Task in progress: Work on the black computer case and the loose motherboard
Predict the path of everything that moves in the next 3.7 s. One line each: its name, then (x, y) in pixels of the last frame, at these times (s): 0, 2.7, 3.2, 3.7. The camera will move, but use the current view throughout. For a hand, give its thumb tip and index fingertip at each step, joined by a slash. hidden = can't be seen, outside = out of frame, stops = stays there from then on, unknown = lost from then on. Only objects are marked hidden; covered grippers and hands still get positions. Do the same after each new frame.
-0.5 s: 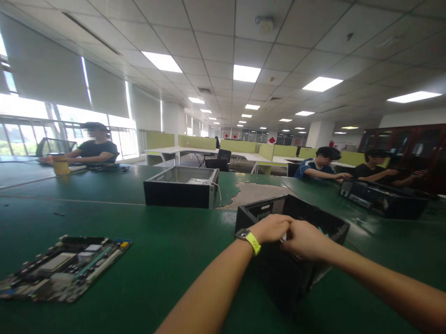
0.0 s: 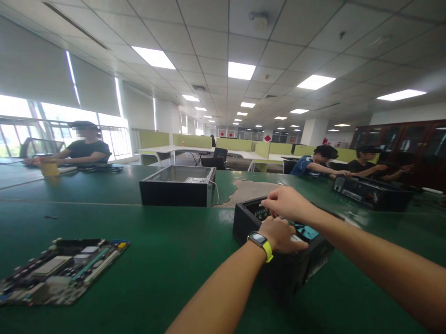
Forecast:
black computer case with teal fan: (284, 243) (248, 290) stops
right hand: (264, 202)/(270, 212) (258, 269)/(255, 259) (261, 271)/(256, 258) (258, 278)/(254, 257)

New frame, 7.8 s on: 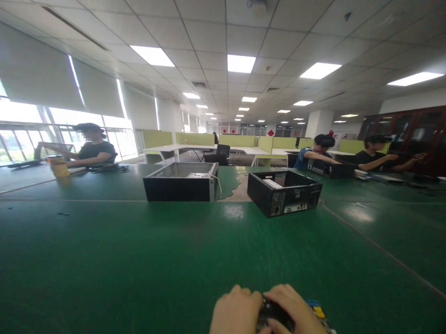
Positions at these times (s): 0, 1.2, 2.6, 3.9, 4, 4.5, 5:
loose motherboard: (273, 323) outside stops
left hand: (267, 333)/(262, 319) (233, 305)/(239, 307) (231, 313)/(238, 303) (232, 301)/(238, 306) (233, 301)/(238, 305) (233, 299)/(238, 304) (232, 303)/(237, 305)
right hand: (274, 327)/(264, 303) (280, 299)/(275, 306) (281, 305)/(276, 310) (280, 301)/(274, 305) stops

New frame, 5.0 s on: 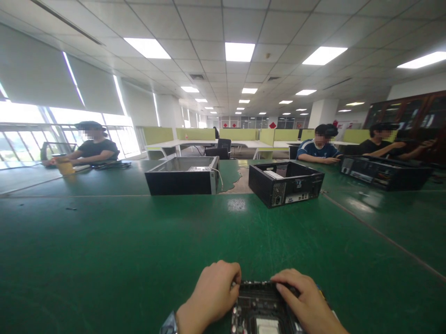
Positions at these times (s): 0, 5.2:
loose motherboard: (268, 317) (73, 249)
black computer case with teal fan: (286, 184) (285, 212)
left hand: (233, 287)/(238, 288) (238, 254)/(236, 261)
right hand: (278, 284)/(271, 287) (271, 206)/(282, 213)

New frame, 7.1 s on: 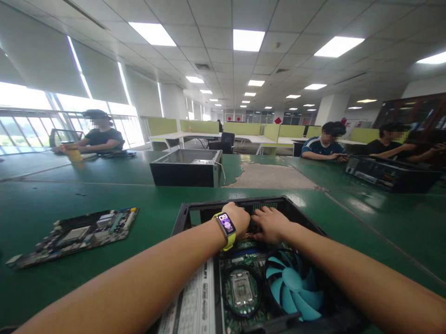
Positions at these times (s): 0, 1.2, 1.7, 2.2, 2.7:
left hand: (246, 235)/(243, 228) (237, 247)/(241, 242) (235, 241)/(237, 237) (235, 248)/(240, 242) unknown
right hand: (255, 240)/(253, 224) (256, 244)/(252, 241) (262, 242)/(259, 240) stops

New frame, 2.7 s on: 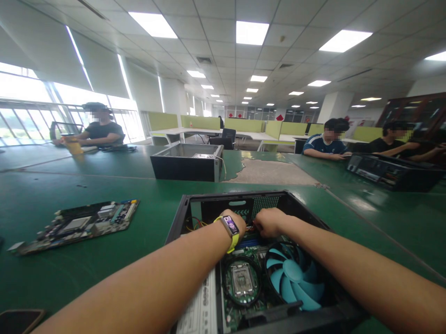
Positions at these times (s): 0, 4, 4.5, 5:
loose motherboard: (82, 225) hidden hidden (248, 292)
right hand: (264, 234)/(262, 232) (276, 227)/(274, 208) (267, 248)/(269, 227) (255, 281)/(250, 263)

